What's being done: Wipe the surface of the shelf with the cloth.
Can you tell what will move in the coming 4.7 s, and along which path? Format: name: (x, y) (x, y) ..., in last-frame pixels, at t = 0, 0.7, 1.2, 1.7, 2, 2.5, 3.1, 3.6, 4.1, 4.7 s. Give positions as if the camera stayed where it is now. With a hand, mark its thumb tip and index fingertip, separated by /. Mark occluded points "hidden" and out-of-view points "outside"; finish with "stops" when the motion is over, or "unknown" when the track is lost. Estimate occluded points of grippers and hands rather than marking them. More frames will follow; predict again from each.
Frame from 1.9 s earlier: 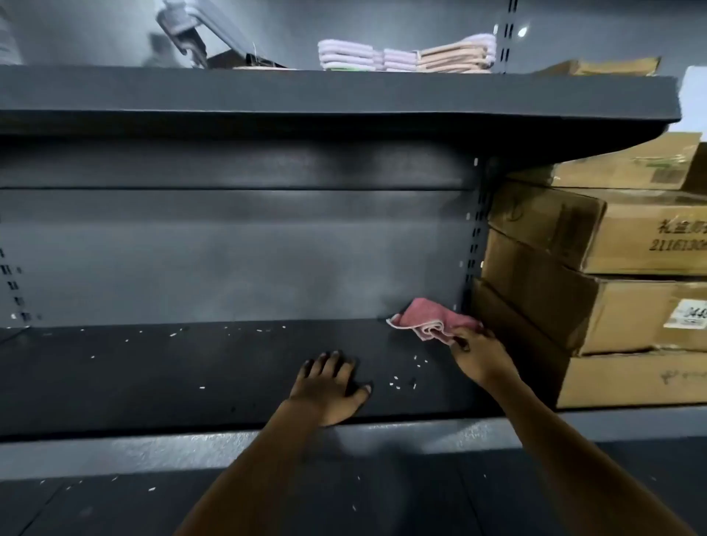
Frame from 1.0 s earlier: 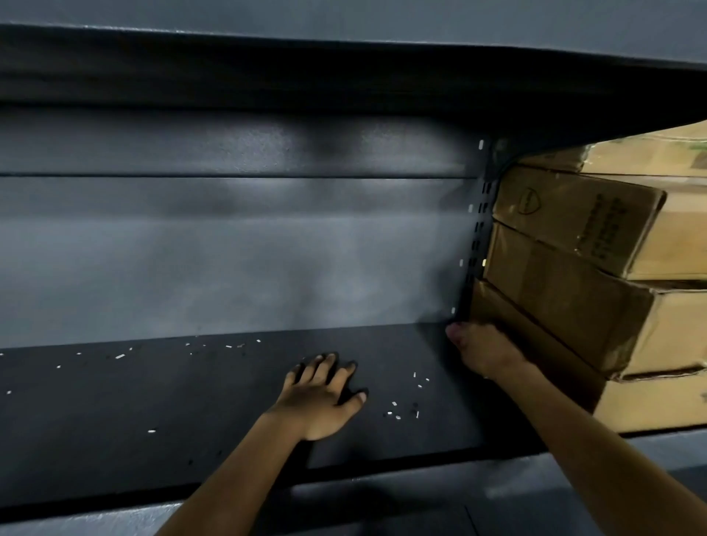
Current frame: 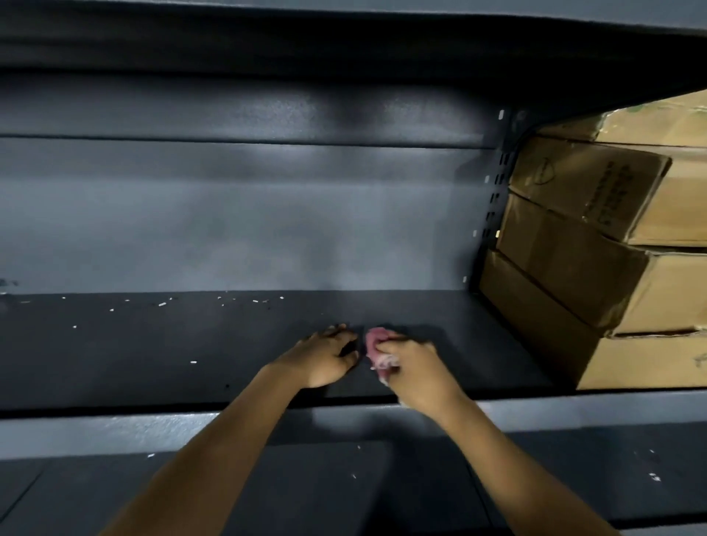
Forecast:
pink cloth: (380, 348) (399, 376) (432, 338) (270, 346) (463, 337) (227, 338) (321, 304) (349, 278) (309, 294) (359, 331)
left hand: (358, 349)/(358, 326) (246, 381)/(238, 398) (234, 391)/(231, 408) (237, 404)/(233, 407) (238, 403)/(235, 406) (240, 406)/(234, 408) (239, 409)/(235, 407) (239, 408)/(234, 409) (234, 399)/(240, 393) (108, 404)/(104, 400)
right hand: (389, 364)/(368, 346) (413, 388)/(408, 391) (431, 334)/(432, 342) (289, 353)/(273, 323) (456, 341)/(456, 332) (239, 350)/(224, 348) (329, 320)/(324, 313) (355, 272)/(356, 280) (307, 296)/(309, 294) (365, 332)/(354, 315)

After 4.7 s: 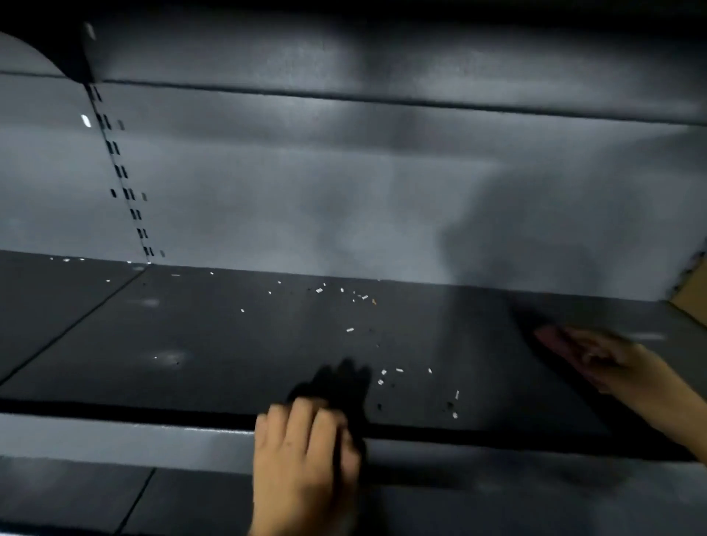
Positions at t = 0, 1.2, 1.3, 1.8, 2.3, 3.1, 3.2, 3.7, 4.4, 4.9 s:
pink cloth: (558, 344) (357, 394) (339, 366) (340, 397) (279, 349) (376, 327) (322, 311) (469, 314) (513, 318) (300, 284)
left hand: (351, 424)/(346, 418) (330, 438)/(327, 436) (328, 438)/(325, 435) (322, 442)/(322, 436) (270, 414)/(274, 422) (275, 433)/(278, 427) (270, 435)/(276, 436) (278, 447)/(269, 441) (278, 446)/(277, 457) (259, 421)/(258, 434)
right hand: (569, 347)/(549, 324) (383, 393)/(338, 386) (381, 360)/(334, 349) (349, 416)/(310, 400) (297, 348)/(275, 325) (366, 335)/(374, 321) (325, 317)/(331, 306) (444, 318)/(465, 307) (475, 309)/(488, 301) (303, 290)/(301, 286)

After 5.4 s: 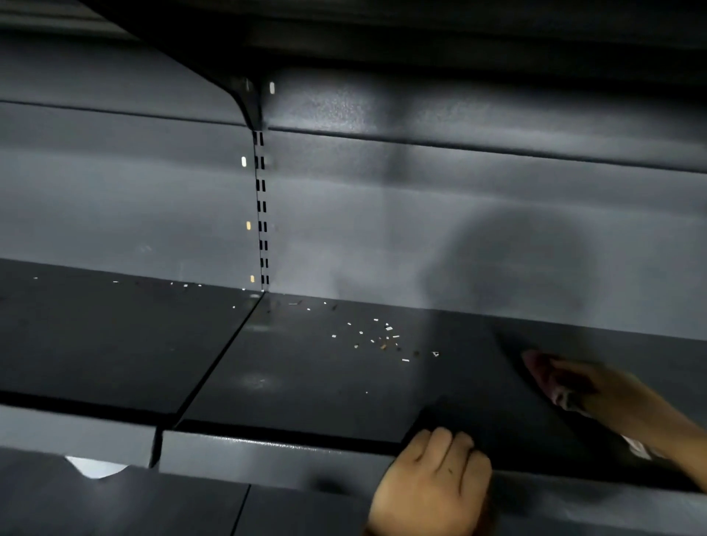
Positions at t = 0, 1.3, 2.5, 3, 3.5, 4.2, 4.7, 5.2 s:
pink cloth: (550, 378) (339, 319) (267, 397) (278, 343) (290, 334) (417, 336) (349, 295) (335, 357)
left hand: (469, 446)/(468, 470) (465, 450)/(460, 480) (270, 436)/(261, 420) (268, 432)/(258, 422) (265, 429)/(284, 408) (217, 401)/(209, 416) (205, 407)/(205, 425) (204, 410)/(204, 422)
right hand: (543, 384)/(528, 368) (350, 326)/(338, 308) (286, 396)/(251, 399) (320, 340)/(273, 342) (312, 337)/(291, 337) (418, 336)/(416, 340) (359, 311)/(357, 305) (333, 357)/(333, 356)

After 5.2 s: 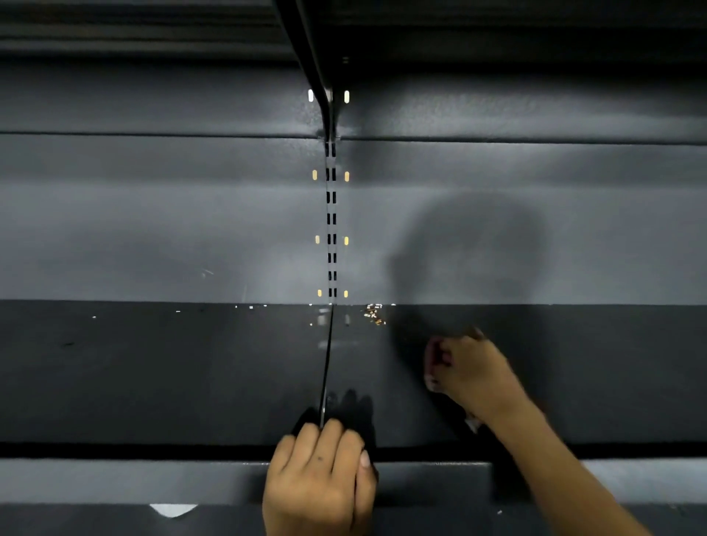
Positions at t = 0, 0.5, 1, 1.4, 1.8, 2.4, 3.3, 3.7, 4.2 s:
pink cloth: (437, 365) (551, 335) (413, 309) (409, 297) (436, 356) (314, 305) (292, 295) (380, 328) (316, 335)
left hand: (355, 438)/(348, 450) (349, 442)/(343, 452) (357, 452)/(349, 459) (357, 450)/(346, 459) (354, 437)/(344, 460) (352, 437)/(344, 462) (353, 435)/(346, 450) (356, 446)/(349, 453) (352, 452)/(344, 462)
right hand: (437, 365)/(434, 364) (542, 326)/(547, 338) (413, 310)/(412, 310) (414, 310)/(400, 306) (422, 353)/(432, 355) (324, 299)/(307, 300) (319, 302)/(307, 281) (383, 340)/(374, 345) (332, 341)/(309, 312)

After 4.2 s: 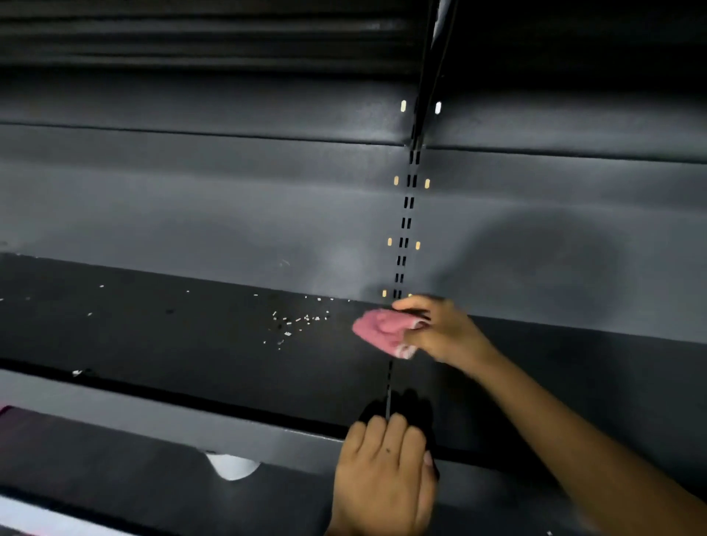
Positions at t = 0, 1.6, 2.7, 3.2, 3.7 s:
pink cloth: (388, 330) (261, 345) hidden (284, 294) (390, 307)
left hand: (421, 446)/(410, 455) (207, 414)/(221, 390) unknown
right hand: (403, 339)/(383, 308) (282, 344)/(256, 347) unknown

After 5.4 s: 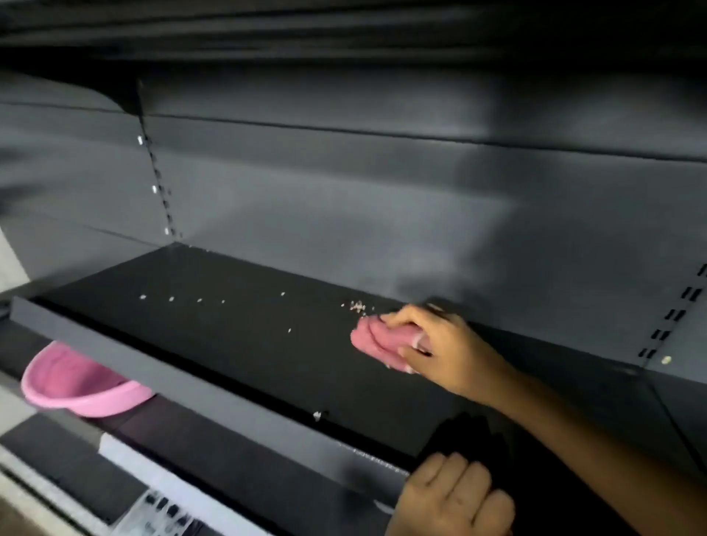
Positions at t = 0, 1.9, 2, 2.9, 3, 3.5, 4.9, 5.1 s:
pink cloth: hidden hidden (307, 387) (363, 407) (369, 351) (375, 370) (479, 333) (410, 300)

